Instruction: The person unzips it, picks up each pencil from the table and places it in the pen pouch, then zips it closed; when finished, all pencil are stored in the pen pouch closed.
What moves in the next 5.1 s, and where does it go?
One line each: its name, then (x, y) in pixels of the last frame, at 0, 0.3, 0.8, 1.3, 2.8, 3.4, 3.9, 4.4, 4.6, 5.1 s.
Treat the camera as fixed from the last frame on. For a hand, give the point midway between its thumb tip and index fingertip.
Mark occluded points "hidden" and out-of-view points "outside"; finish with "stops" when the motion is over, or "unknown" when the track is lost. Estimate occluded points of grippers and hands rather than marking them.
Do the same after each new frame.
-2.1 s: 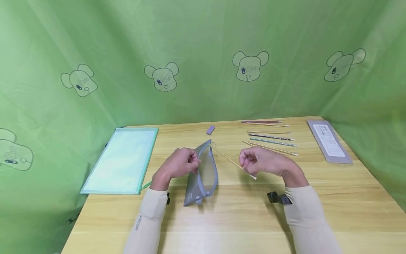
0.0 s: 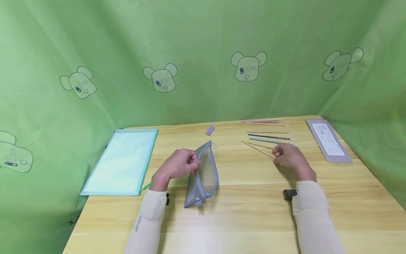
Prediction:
yellow pencil: (264, 152) (262, 155) (260, 156) (256, 157) (221, 171) (214, 170) (209, 171) hidden hidden hidden
right hand: (283, 157) (279, 160) (274, 160) (268, 161) (250, 172) (232, 172) (225, 168) (253, 151) (268, 148) (281, 149)

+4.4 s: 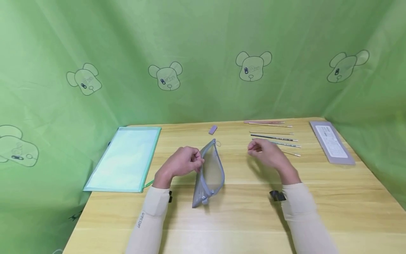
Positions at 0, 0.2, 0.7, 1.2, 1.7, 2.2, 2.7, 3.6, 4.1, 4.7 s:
yellow pencil: (285, 152) (285, 152) (285, 152) (276, 163) (271, 159) (265, 157) (264, 158) (258, 157) (254, 159) (243, 151)
right hand: (257, 151) (271, 149) (284, 149) (291, 157) (284, 160) (276, 161) (277, 165) (269, 165) (264, 166) (259, 160)

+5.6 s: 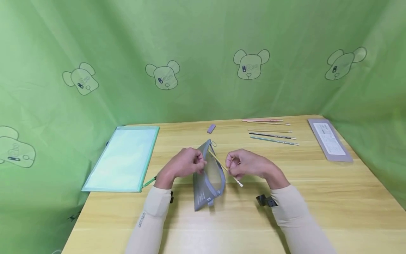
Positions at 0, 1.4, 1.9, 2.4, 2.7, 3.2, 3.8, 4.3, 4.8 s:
teal pencil: (275, 141) (275, 141) (275, 141) (272, 149) (268, 151) (266, 153) (265, 155) (253, 148) (246, 159)
right hand: (241, 171) (277, 142) (288, 145) (286, 155) (279, 155) (277, 156) (277, 160) (266, 154) (263, 164)

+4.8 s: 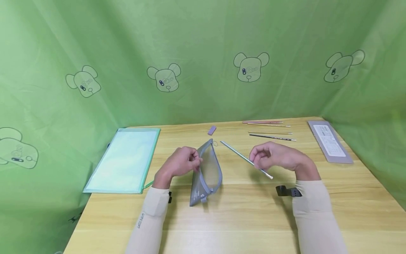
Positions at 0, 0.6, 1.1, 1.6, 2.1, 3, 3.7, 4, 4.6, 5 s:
teal pencil: (246, 159) (227, 166) (219, 173) (216, 170) (216, 165) hidden hidden hidden hidden hidden
dark navy pencil: (273, 138) (273, 138) (273, 138) (273, 138) (273, 138) (273, 138) (273, 138) (272, 139) (259, 154) (258, 155)
right hand: (263, 165) (242, 168) (227, 168) (236, 180) (232, 174) (274, 140) (291, 140) (289, 147) (269, 155) (269, 160)

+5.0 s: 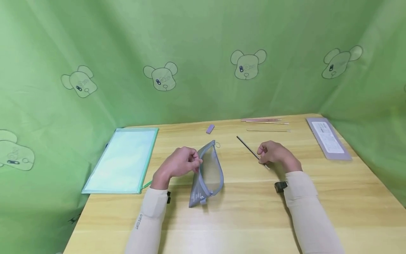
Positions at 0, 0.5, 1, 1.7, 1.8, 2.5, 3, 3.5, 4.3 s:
dark navy pencil: (253, 153) (249, 150) (241, 152) (234, 150) (233, 147) (227, 159) (215, 168) hidden hidden
right hand: (268, 158) (262, 159) (255, 160) (251, 158) (250, 157) (247, 166) (227, 166) (238, 152) (286, 128)

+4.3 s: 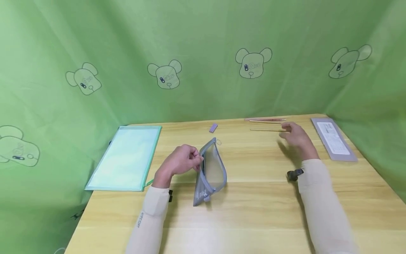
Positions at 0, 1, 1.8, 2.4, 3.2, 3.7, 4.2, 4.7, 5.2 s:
yellow pencil: (272, 131) (269, 145) (251, 153) (245, 154) (240, 152) (236, 156) (227, 160) hidden hidden
right hand: (290, 128) (280, 144) (260, 155) (256, 156) (252, 154) (252, 159) (238, 161) (236, 150) (278, 128)

